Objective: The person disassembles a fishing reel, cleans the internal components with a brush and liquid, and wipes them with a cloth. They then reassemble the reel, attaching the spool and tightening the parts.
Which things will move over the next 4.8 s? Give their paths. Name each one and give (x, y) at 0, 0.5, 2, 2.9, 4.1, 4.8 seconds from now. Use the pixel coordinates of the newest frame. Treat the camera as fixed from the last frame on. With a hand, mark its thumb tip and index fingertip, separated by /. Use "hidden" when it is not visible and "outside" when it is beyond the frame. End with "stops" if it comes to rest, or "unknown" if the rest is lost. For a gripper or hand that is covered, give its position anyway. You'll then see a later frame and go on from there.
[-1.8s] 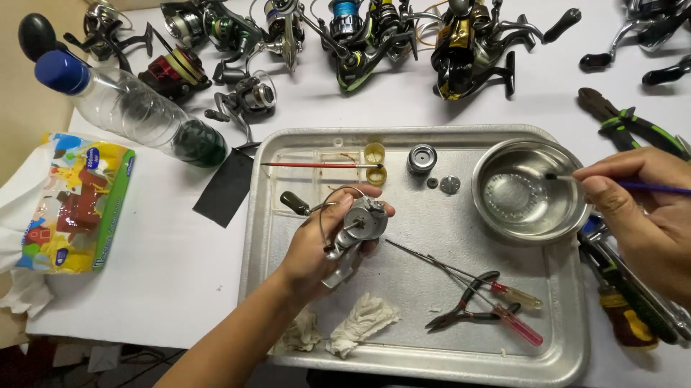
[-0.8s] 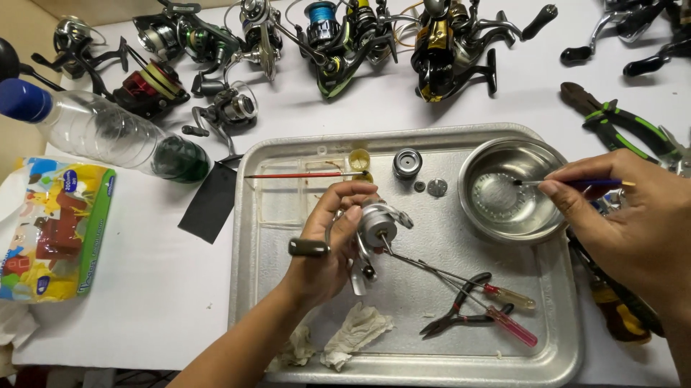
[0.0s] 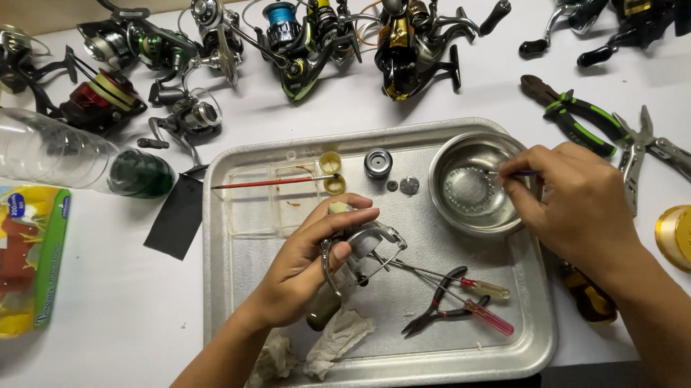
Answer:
small silver fishing reel body: (354, 246) (353, 250) (374, 289) (373, 285) (386, 291) (400, 290)
blue-handled paintbrush: (520, 174) (532, 172) (536, 294) (510, 303) (503, 292) (522, 282)
left hand: (345, 245)/(374, 214) (339, 249)/(373, 226) (391, 296)/(368, 277) (392, 293)/(367, 272) (402, 291)/(378, 286) (400, 309)/(392, 304)
right hand: (507, 181)/(504, 170) (510, 176)/(512, 169) (485, 290)/(513, 287) (468, 288)/(482, 290) (452, 280)/(469, 281) (469, 284)/(488, 276)

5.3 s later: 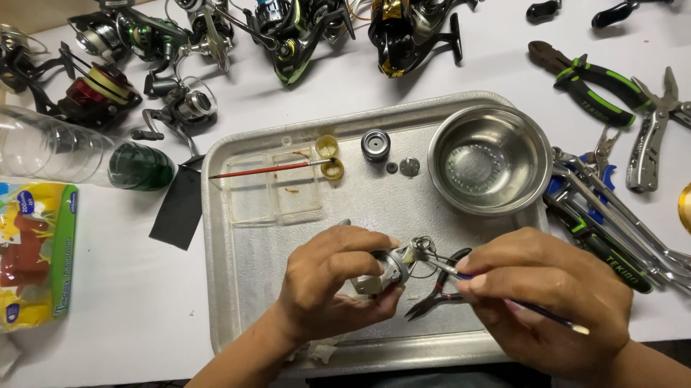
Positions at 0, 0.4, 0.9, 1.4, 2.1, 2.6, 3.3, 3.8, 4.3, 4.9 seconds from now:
small silver fishing reel body: (383, 272) (365, 231) (329, 223) (293, 216) (312, 283) (313, 292) (352, 292) (350, 300) stops
blue-handled paintbrush: (499, 292) (585, 212) (574, 215) (474, 249) (447, 233) (439, 242) (439, 242) (439, 242) (439, 242) (444, 231)
black and silver reel spool: (375, 145) (375, 145) (375, 145) (375, 145) (375, 145) (375, 145) (360, 187) (407, 311) (392, 344) (322, 260)
left hand: (404, 283)/(376, 269) (369, 239)/(350, 207) (310, 205)/(320, 193) (174, 236)/(294, 185) (300, 247)/(323, 258) (311, 262)/(317, 262) (356, 291)/(352, 266) (321, 345)/(335, 280) (412, 385)/(386, 329) (338, 286)/(321, 243)
right hand: (467, 290)/(477, 282) (553, 199)/(578, 210) (556, 212)/(575, 211) (491, 284)/(473, 264) (477, 259)/(448, 239) (455, 251)/(443, 242) (372, 195)/(356, 174) (422, 325)/(397, 287) (410, 344)/(403, 315) (454, 243)/(457, 236)

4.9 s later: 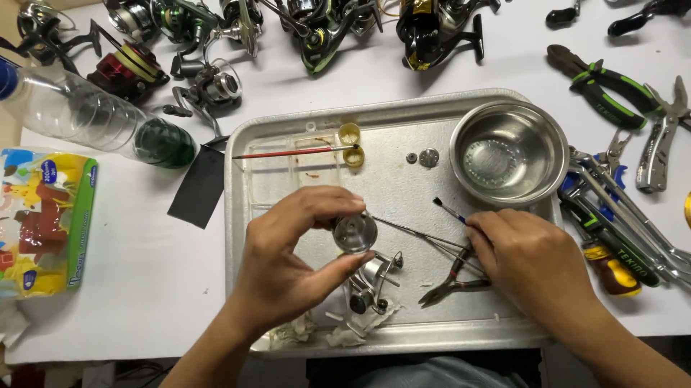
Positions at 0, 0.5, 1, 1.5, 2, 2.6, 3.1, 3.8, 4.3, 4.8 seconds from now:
blue-handled paintbrush: (462, 219) (459, 224) (479, 224) (558, 143) (534, 151) (530, 199) (471, 219) stops
black and silver reel spool: (354, 232) (386, 200) (389, 198) (394, 195) (397, 198) (405, 204) (407, 210) stops
left hand: (373, 254)/(360, 211) (389, 220)/(397, 183) (395, 217)/(400, 182) (407, 215)/(405, 175) (410, 218)/(404, 177) (416, 226)/(415, 182) (418, 232)/(417, 190) (415, 233)/(415, 190) (413, 230)/(416, 192) (417, 226)/(414, 189)
right hand: (471, 231)/(474, 224) (470, 231)/(484, 241) (492, 252)/(474, 244) (532, 151)/(527, 139) (509, 160)/(511, 147) (503, 216)/(508, 201) (457, 223)/(453, 216) (434, 213)/(432, 203) (435, 211)/(442, 203) (441, 211)/(441, 203)

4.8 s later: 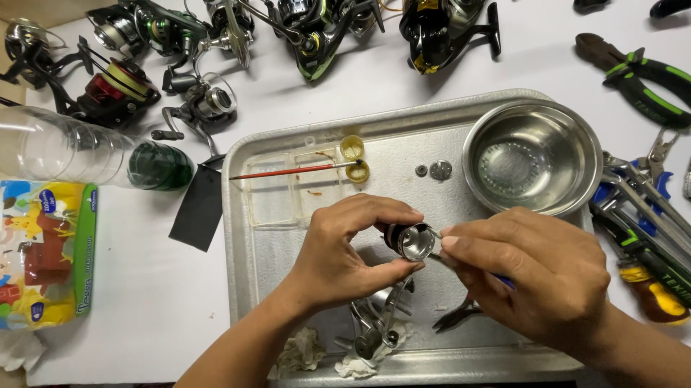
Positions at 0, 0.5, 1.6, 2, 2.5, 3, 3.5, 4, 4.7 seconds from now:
blue-handled paintbrush: (486, 268) (490, 278) (497, 273) (484, 271) (487, 265) (487, 273) (587, 153) (559, 153) (570, 152)
black and silver reel spool: (410, 240) (414, 240) (415, 241) (410, 239) (413, 239) (413, 241) (415, 232) (408, 222) (410, 236)
left hand: (424, 262)/(419, 221) (420, 263)/(419, 224) (428, 263)/(418, 226) (424, 255)/(419, 223) (425, 258)/(421, 220) (424, 257)/(422, 221) (425, 258)/(420, 211) (417, 248)/(400, 204) (410, 262)/(396, 220)
right hand: (450, 256)/(450, 246) (435, 270)/(437, 265) (453, 263)/(452, 255) (437, 255)/(440, 247) (440, 254)/(443, 246) (439, 260)/(434, 252) (555, 142)/(565, 142) (540, 158)/(539, 144) (549, 149)/(552, 141)

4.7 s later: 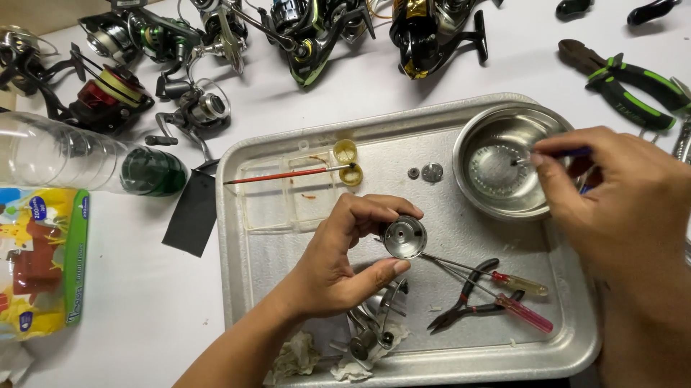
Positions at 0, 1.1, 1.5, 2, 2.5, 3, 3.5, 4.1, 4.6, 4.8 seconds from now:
blue-handled paintbrush: (556, 154) (432, 257) (439, 253) (441, 246) (443, 240) (437, 252) (436, 261) (444, 256) (450, 261) (452, 251)
black and silver reel spool: (404, 237) (410, 241) (411, 244) (411, 244) (408, 244) (409, 242) (411, 244) (416, 241) stops
left hand: (404, 263)/(389, 222) (411, 268)/(404, 224) (412, 267)/(408, 228) (415, 270)/(409, 229) (416, 269)/(412, 227) (419, 263)/(416, 229) (419, 265)/(414, 232) (418, 268)/(412, 223) (413, 265)/(416, 223) (412, 265)/(414, 225)
right hand: (537, 151)/(540, 143) (445, 278)/(439, 270) (446, 268)/(447, 258) (447, 262)/(445, 254) (450, 257)/(453, 252) (445, 267)/(446, 258) (447, 276)/(444, 270) (457, 278)/(451, 266) (467, 283)/(443, 273) (474, 282)/(448, 261)

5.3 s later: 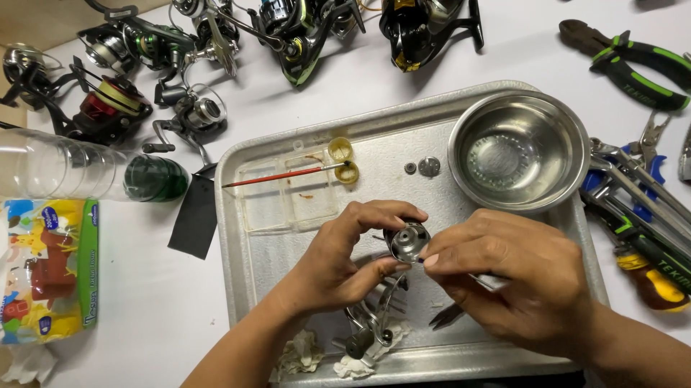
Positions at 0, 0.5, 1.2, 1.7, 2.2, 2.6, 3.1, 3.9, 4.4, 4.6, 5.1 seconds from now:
blue-handled paintbrush: (453, 271) (460, 275) (431, 244) (427, 242) (430, 238) (430, 251) (431, 259) (476, 268) (558, 226) (604, 218) (547, 147)
black and silver reel spool: (407, 240) (407, 242) (404, 236) (404, 238) (407, 239) (405, 237) (406, 242) (407, 242) (399, 235) (386, 224) (365, 221)
left hand: (399, 262)/(398, 228) (408, 261)/(399, 235) (409, 261)/(398, 220) (408, 261)/(403, 219) (409, 265)/(404, 220) (406, 264)/(402, 217) (409, 267)/(405, 227) (414, 262)/(411, 236) (402, 257)/(393, 221) (390, 249)/(379, 208) (369, 250)/(353, 205)
right hand: (433, 276)/(429, 270) (434, 273)/(425, 273) (436, 257)/(435, 250) (444, 258)/(431, 252) (435, 255)/(435, 248) (444, 258)/(441, 256) (447, 275)/(443, 264) (435, 265)/(431, 262) (526, 224)/(550, 228) (566, 221)/(606, 217) (571, 147)/(560, 141)

